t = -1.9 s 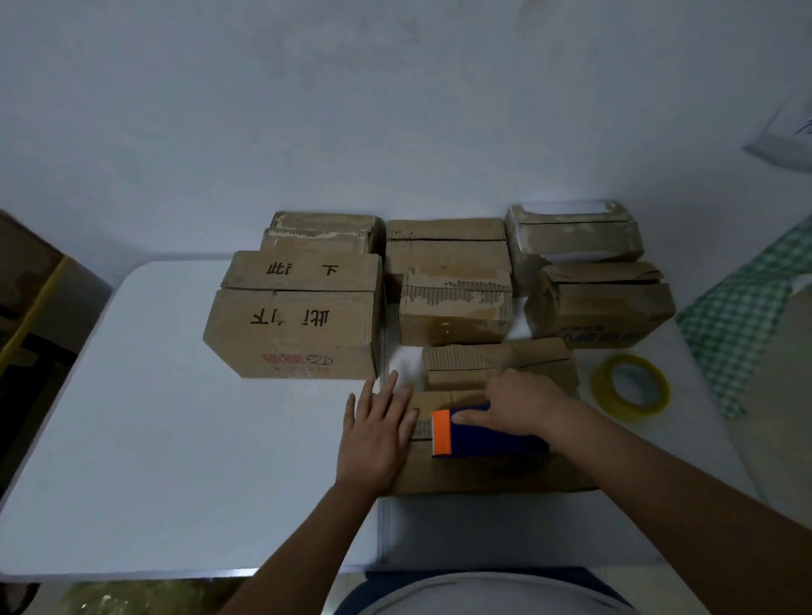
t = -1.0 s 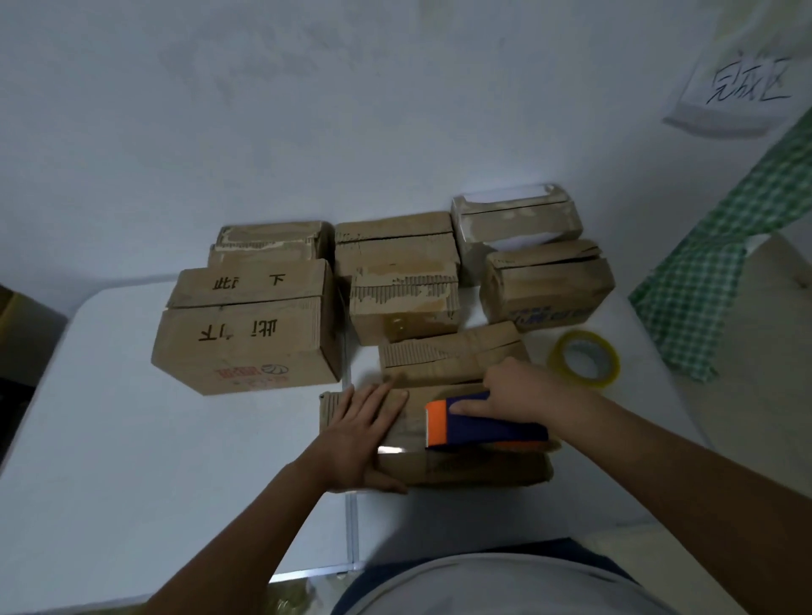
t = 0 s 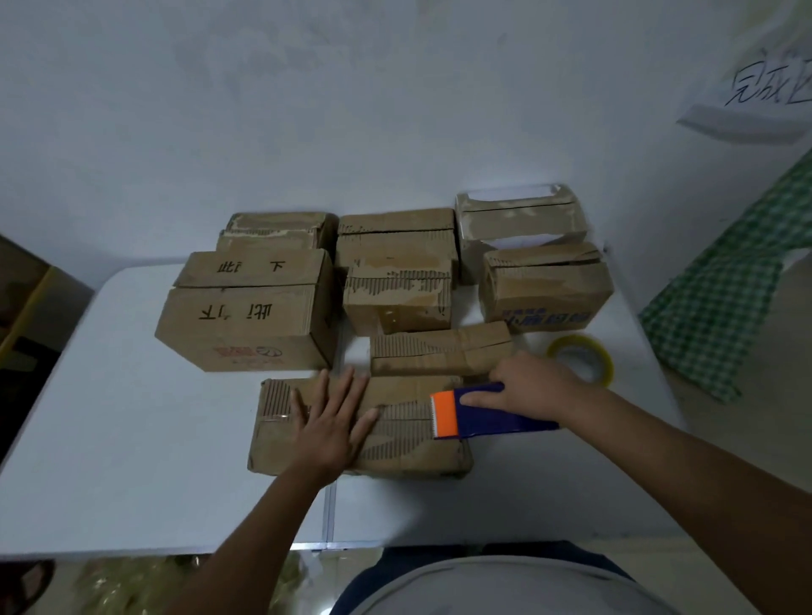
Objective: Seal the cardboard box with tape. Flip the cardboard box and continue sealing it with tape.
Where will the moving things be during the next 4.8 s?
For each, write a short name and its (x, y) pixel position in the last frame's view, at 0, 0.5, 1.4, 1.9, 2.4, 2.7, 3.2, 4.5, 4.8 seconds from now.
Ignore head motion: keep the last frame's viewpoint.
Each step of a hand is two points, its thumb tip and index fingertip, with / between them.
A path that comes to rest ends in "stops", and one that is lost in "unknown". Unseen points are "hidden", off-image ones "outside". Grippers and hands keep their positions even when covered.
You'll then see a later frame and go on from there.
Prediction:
long flat cardboard box with torn top: (360, 426) (362, 425) (324, 424) (325, 423) (321, 424) (322, 424) (325, 432) (256, 431) (254, 428)
orange and blue tape dispenser: (490, 413) (495, 410) (500, 419) (537, 420) (506, 437) (486, 439) (499, 415) (500, 423) (494, 416)
left hand: (370, 415)/(357, 371) (373, 411)/(361, 369) (383, 406)/(373, 367) (425, 409)/(408, 373) (433, 412)/(404, 374) (434, 412)/(405, 373) (400, 418)/(387, 381) (292, 466)/(298, 422) (346, 471)/(316, 429)
right hand: (458, 396)/(501, 401) (467, 391)/(502, 404) (474, 406)/(516, 413) (514, 405)/(553, 414) (480, 427)/(511, 427) (460, 422)/(484, 424) (502, 432)/(505, 419) (430, 427)/(425, 420) (481, 431)/(506, 433)

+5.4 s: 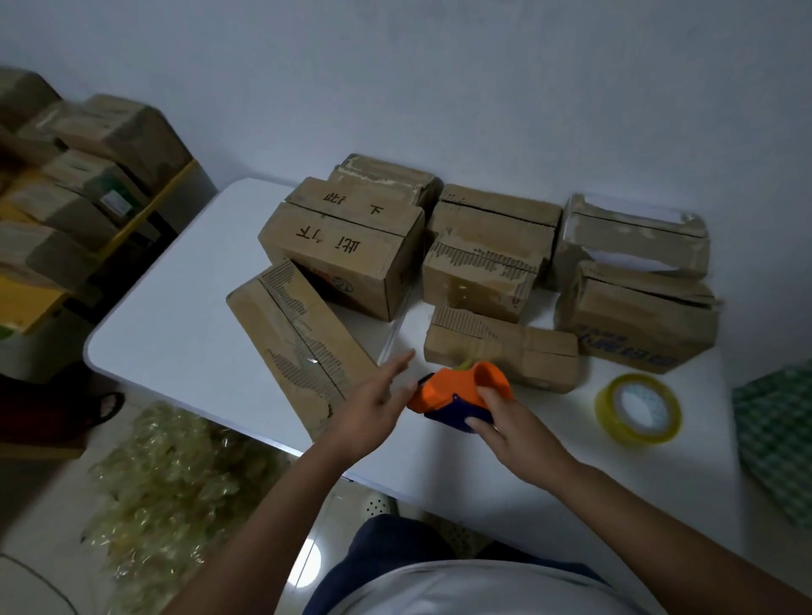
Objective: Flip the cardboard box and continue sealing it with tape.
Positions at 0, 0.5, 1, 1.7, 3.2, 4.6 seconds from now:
long flat cardboard box with torn top: (308, 350) (308, 350) (308, 350) (308, 350) (308, 350) (284, 353)
orange and blue tape dispenser: (462, 394) (429, 413) (455, 400) (431, 349) (387, 394) (425, 391)
left hand: (414, 381)/(415, 350) (382, 389)/(397, 392) (298, 394)/(309, 400) (287, 438)/(288, 438) (209, 447)/(234, 448) (337, 396)/(338, 379)
right hand: (467, 415)/(467, 391) (442, 412)/(437, 398) (443, 395)/(456, 383) (402, 343)/(434, 324) (362, 388)/(399, 373) (403, 378)/(425, 362)

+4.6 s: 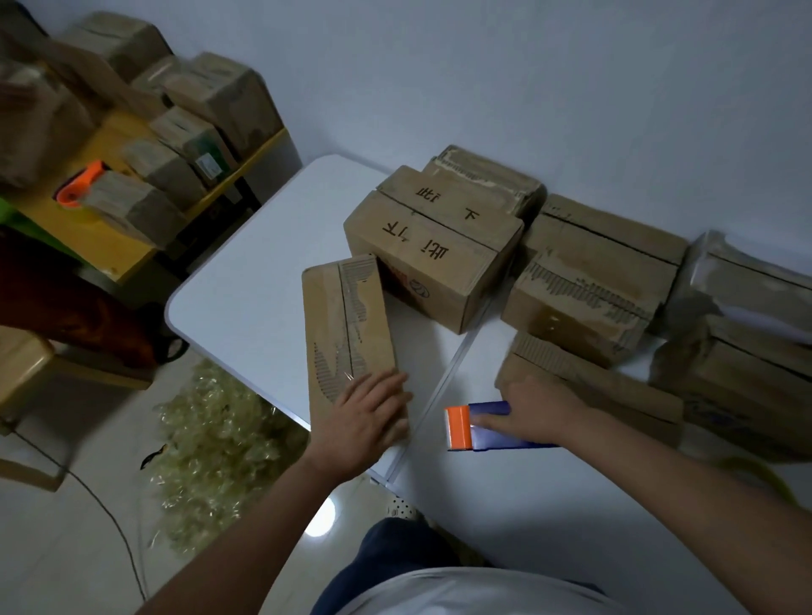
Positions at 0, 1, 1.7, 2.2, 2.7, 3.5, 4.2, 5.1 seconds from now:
orange and blue tape dispenser: (495, 427) (503, 433) (511, 438) stops
left hand: (403, 417)/(404, 396) (409, 421)/(408, 414) (388, 415)/(393, 382) (401, 437)/(391, 384) (399, 442)/(390, 385) (396, 438)/(389, 383) (398, 408)/(394, 381) (291, 458)/(297, 461)
right hand: (474, 412)/(498, 394) (497, 428)/(507, 416) (436, 425)/(434, 432) (437, 422)/(435, 429) (431, 410)/(427, 419) (409, 399)/(407, 404) (425, 439)/(430, 393) (346, 460)/(317, 399)

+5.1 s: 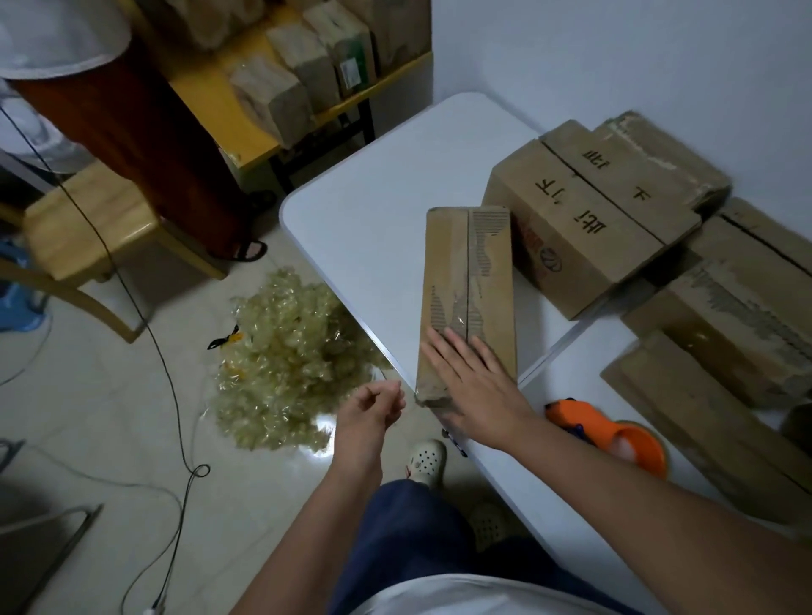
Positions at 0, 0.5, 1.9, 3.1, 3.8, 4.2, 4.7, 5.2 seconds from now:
long flat cardboard box with torn top: (467, 304) (467, 306) (469, 306) (438, 304) (392, 284) (419, 292) (464, 289) (467, 299)
left hand: (394, 386)/(400, 391) (388, 388)/(393, 390) (409, 401)/(435, 379) (469, 355)/(478, 284) (436, 298)/(428, 271) (462, 327)/(471, 297) (486, 365)/(494, 323) (457, 390)/(504, 354)
right hand: (439, 406)/(430, 339) (442, 403)/(429, 339) (426, 387)/(428, 337) (544, 348)/(553, 320) (515, 318)/(510, 314) (506, 315)/(500, 315) (596, 416)/(595, 419) (612, 458)/(615, 444)

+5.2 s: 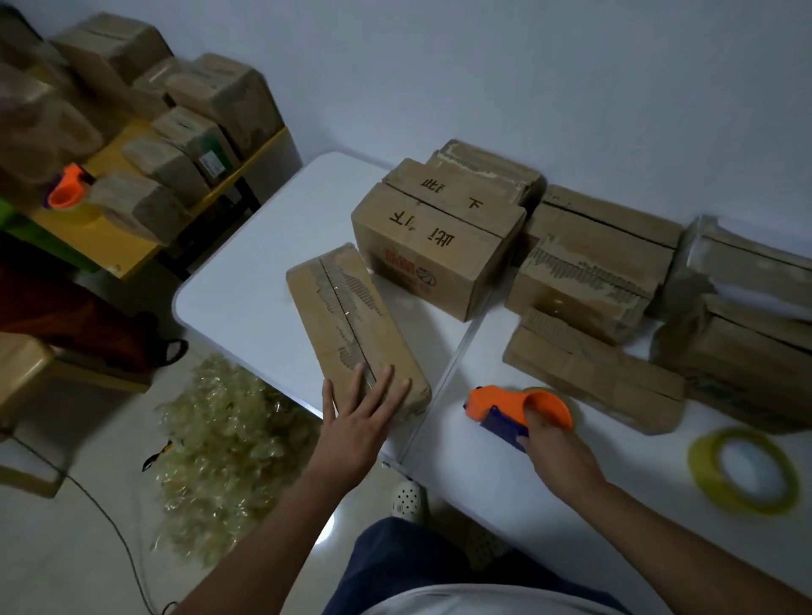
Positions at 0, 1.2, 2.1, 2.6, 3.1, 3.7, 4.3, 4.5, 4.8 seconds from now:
orange and blue tape dispenser: (518, 413) (523, 427) (502, 376) (494, 360) (485, 352) (452, 389) (453, 395) (451, 396) (458, 392)
left hand: (374, 421)/(399, 374) (437, 399)/(459, 407) (326, 414)/(332, 420) (324, 427)/(334, 434) (333, 426)/(339, 433) (316, 412)/(299, 426) (270, 433)/(276, 431) (259, 420)/(256, 402) (393, 385)/(396, 352)
right hand: (525, 431)/(527, 418) (499, 397)/(520, 415) (476, 358)/(497, 346) (470, 351)/(493, 339) (459, 342)/(489, 332) (432, 377)/(467, 372) (438, 383)/(465, 374) (437, 381)/(464, 373) (444, 375)/(470, 368)

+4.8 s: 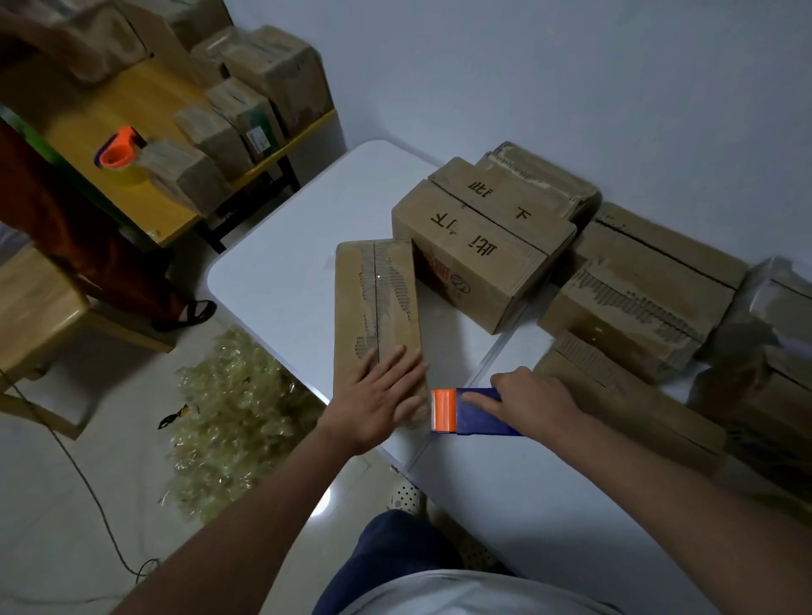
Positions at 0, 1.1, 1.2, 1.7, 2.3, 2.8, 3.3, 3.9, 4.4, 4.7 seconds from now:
orange and blue tape dispenser: (480, 412) (520, 413) (515, 416) (514, 414) (528, 419) stops
left hand: (413, 394)/(420, 359) (412, 393)/(418, 360) (418, 399)/(425, 377) (432, 398)/(433, 395) (430, 402)/(433, 395) (432, 402)/(435, 392) (417, 424)/(413, 373) (422, 427)/(413, 374) (401, 439)/(411, 378) (400, 434)/(410, 376)
right hand: (466, 391)/(494, 385) (506, 389)/(532, 382) (503, 393)/(527, 382) (492, 395)/(518, 391) (467, 407)/(461, 410) (467, 402)/(465, 396) (468, 403)/(465, 395) (466, 393)/(463, 395) (435, 388)/(433, 390) (426, 382)/(425, 380)

